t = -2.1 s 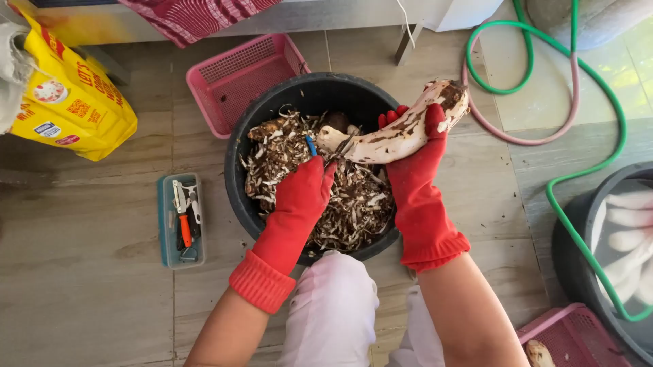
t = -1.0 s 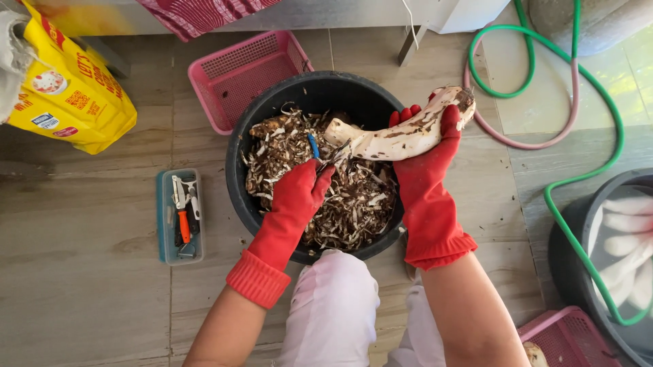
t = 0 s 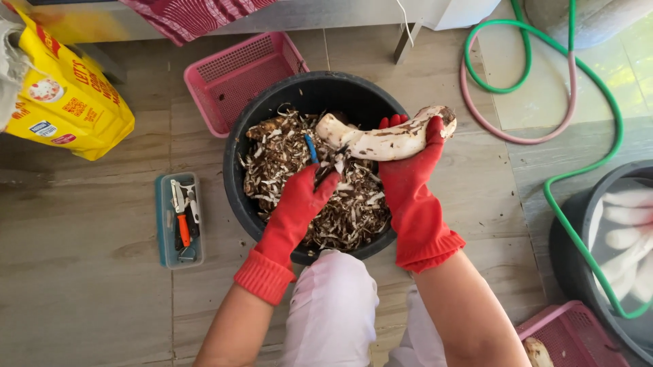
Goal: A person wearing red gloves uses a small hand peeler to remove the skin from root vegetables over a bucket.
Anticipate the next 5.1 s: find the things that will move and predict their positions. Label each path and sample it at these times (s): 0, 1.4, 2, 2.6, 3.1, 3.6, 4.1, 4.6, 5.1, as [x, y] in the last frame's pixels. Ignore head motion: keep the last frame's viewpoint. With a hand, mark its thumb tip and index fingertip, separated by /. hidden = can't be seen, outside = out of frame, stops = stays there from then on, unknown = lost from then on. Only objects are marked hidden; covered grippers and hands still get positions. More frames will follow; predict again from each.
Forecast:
curved peeled white root: [388, 143] [376, 139] [363, 159] [366, 166] [371, 173] [368, 173] [362, 172] [361, 168] [351, 149]
yellow-handled peeler: [331, 165] [363, 152] [350, 134] [351, 149] [352, 139] [347, 141] [334, 125] [303, 209] [324, 159]
left hand: [339, 175]/[332, 178] [359, 173]/[350, 162] [354, 152]/[342, 153] [350, 164]/[340, 150] [359, 152]/[347, 130] [356, 158]/[343, 121] [335, 138]/[338, 126] [325, 143]/[335, 151] [325, 159]/[328, 141]
right hand: [435, 121]/[411, 118] [408, 96]/[358, 109] [362, 109]/[357, 109] [363, 111]/[352, 117] [363, 114]/[348, 127] [351, 129]/[337, 123] [356, 127]/[343, 121] [343, 135]/[341, 113] [338, 176]/[335, 127]

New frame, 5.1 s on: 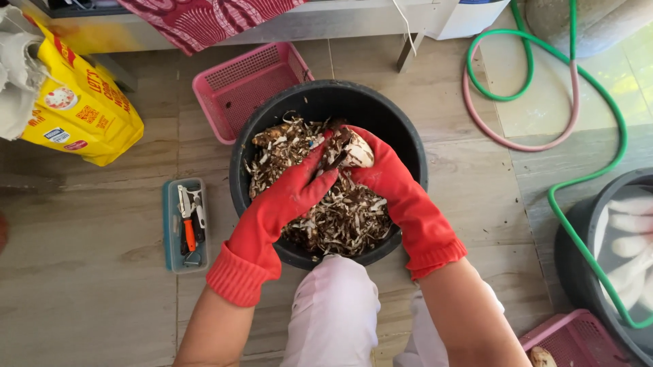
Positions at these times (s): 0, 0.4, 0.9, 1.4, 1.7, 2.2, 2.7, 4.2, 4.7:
curved peeled white root: [354, 152] [348, 155] [378, 153] [366, 155] [363, 159] [354, 160] [358, 160] [368, 155] [363, 155]
yellow-handled peeler: [329, 161] [288, 223] hidden hidden hidden hidden [300, 232] stops
blue peeler: [317, 144] [317, 144] [317, 144] [319, 145] [313, 135] [323, 130] [302, 143] [382, 144] [365, 155]
left hand: [330, 161]/[332, 144] [304, 159]/[305, 153] [323, 178]/[318, 180] [331, 178]/[323, 178] [323, 170]/[316, 161] [335, 191]/[331, 175] [306, 167]/[317, 167] [315, 171]/[327, 136] [320, 166]/[298, 127]
right hand: [342, 179]/[339, 131] [342, 181]/[335, 137] [369, 166]/[373, 141] [347, 180]/[359, 146] [355, 187]/[357, 151] [352, 183]/[353, 142] [352, 182]/[351, 147] [354, 175]/[355, 141] [352, 174]/[354, 138]

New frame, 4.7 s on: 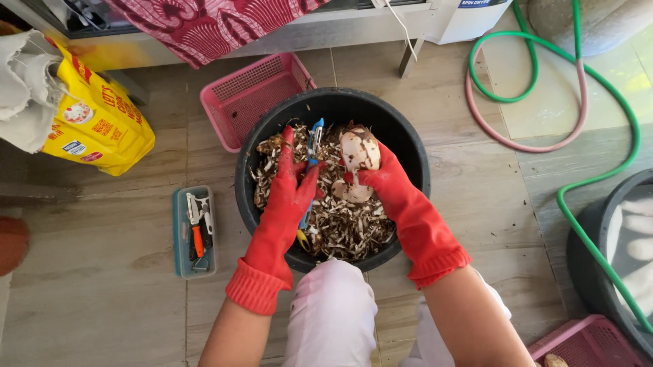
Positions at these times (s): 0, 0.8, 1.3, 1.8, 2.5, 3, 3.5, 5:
curved peeled white root: [358, 160] [351, 164] [357, 169] [354, 172] [344, 173] [355, 167] [388, 165] [380, 179]
blue peeler: [312, 163] [318, 143] [345, 167] [340, 176] [314, 171] [293, 172] [339, 144] [344, 127]
left hand: [315, 172]/[294, 135] [322, 168]/[315, 166] [334, 187]/[328, 176] [331, 196]/[324, 190] [310, 196]/[310, 191] [296, 186]/[297, 191] [335, 159]/[339, 158] [341, 147]/[332, 154]
right hand: [348, 179]/[349, 144] [349, 187]/[344, 143] [357, 182]/[349, 143] [354, 185]/[341, 147] [341, 178]/[347, 128] [366, 147]/[373, 132] [387, 146]/[394, 135] [387, 126]/[371, 139]

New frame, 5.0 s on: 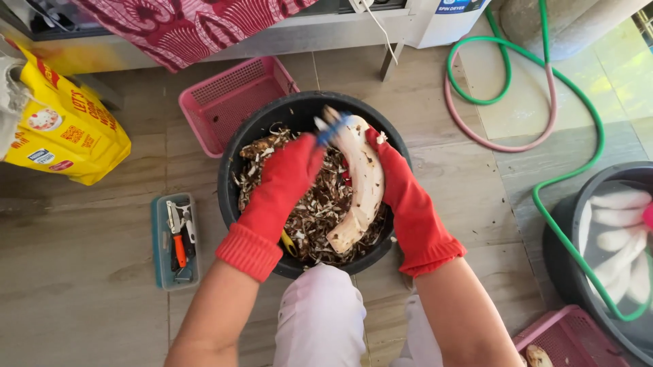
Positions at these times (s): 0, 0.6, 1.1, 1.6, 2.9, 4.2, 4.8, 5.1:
curved peeled white root: [365, 183] [359, 178] [350, 169] [280, 170] [324, 175] outside outside outside
blue peeler: [329, 133] [326, 137] [298, 197] [270, 201] [276, 198] [267, 229] [280, 195] [298, 204]
left hand: [326, 153]/[317, 159] [331, 156]/[324, 164] [312, 199]/[311, 190] [279, 200]/[300, 191] [263, 166]/[283, 179] [275, 219]/[275, 223] [294, 192]/[281, 192] [304, 199]/[298, 205]
right hand: [371, 131]/[356, 143] [371, 127]/[365, 117] [371, 130]/[374, 123] [349, 183]/[334, 170] [337, 166]/[328, 181] outside/[543, 366] [574, 271]/[579, 262] [410, 209]/[425, 172]

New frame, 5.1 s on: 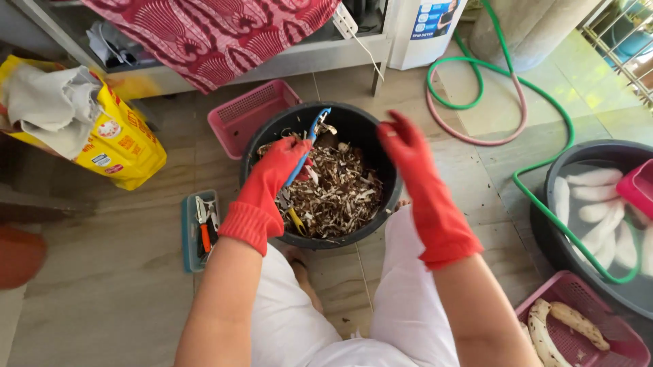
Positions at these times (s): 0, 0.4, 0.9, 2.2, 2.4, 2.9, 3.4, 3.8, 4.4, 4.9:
blue peeler: [306, 147] [314, 139] [312, 156] [297, 129] [293, 123] [294, 121] [291, 116] [286, 111] [290, 110] [300, 111]
left hand: [311, 139]/[306, 150] [308, 154]/[307, 153] [308, 169]/[307, 170] [296, 142]/[288, 141] [292, 136]/[285, 135] [294, 135]/[285, 136] [290, 131]/[282, 129] [286, 128]/[273, 131] [291, 127]/[279, 118] [297, 130]/[288, 118]
right hand: [384, 132]/[393, 111] [316, 120]/[327, 109] [319, 141]/[321, 131] [338, 209]/[364, 192] [329, 226]/[346, 200] [328, 211]/[328, 204] [310, 150]/[320, 141] [349, 195]/[353, 190] [347, 187]/[342, 197] [326, 182]/[343, 171]

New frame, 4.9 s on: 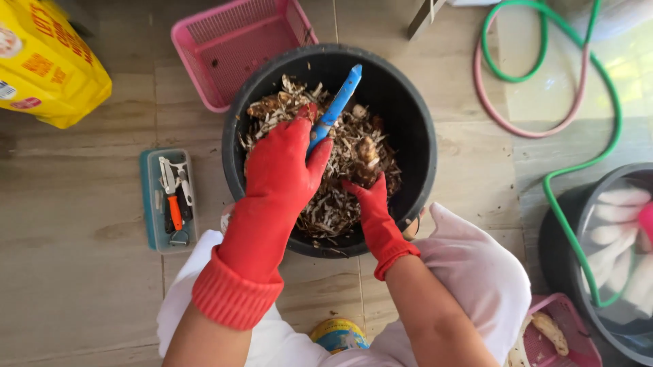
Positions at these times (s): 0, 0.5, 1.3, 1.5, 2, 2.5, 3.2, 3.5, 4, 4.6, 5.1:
blue peeler: [335, 108] [315, 160] [320, 128] [355, 114] [356, 121] [350, 72] [351, 93] [329, 79] [328, 69] [351, 95] [372, 127]
brown root with bulbous end: [366, 158] [383, 102] [416, 75] [396, 81] [367, 110] [363, 132] [362, 136] [360, 136] [369, 140] stops
left hand: [326, 142]/[312, 114] [336, 129]/[335, 133] [350, 119]/[343, 100] [362, 131]/[344, 101] [342, 138]/[342, 122] [337, 98]/[325, 98] [339, 119]/[323, 121] [329, 115]/[323, 121] [324, 103]/[311, 110] [343, 129]/[332, 128] [359, 153]/[344, 153]
right hand: [340, 181]/[363, 167] [367, 156]/[370, 118] [421, 77]/[395, 60] [400, 81]/[376, 66] [388, 83]/[352, 125] [373, 116]/[350, 142] [374, 117]/[355, 139] [371, 120]/[360, 137] [367, 121]/[359, 138] [383, 127]/[372, 112] [394, 118]/[373, 126]

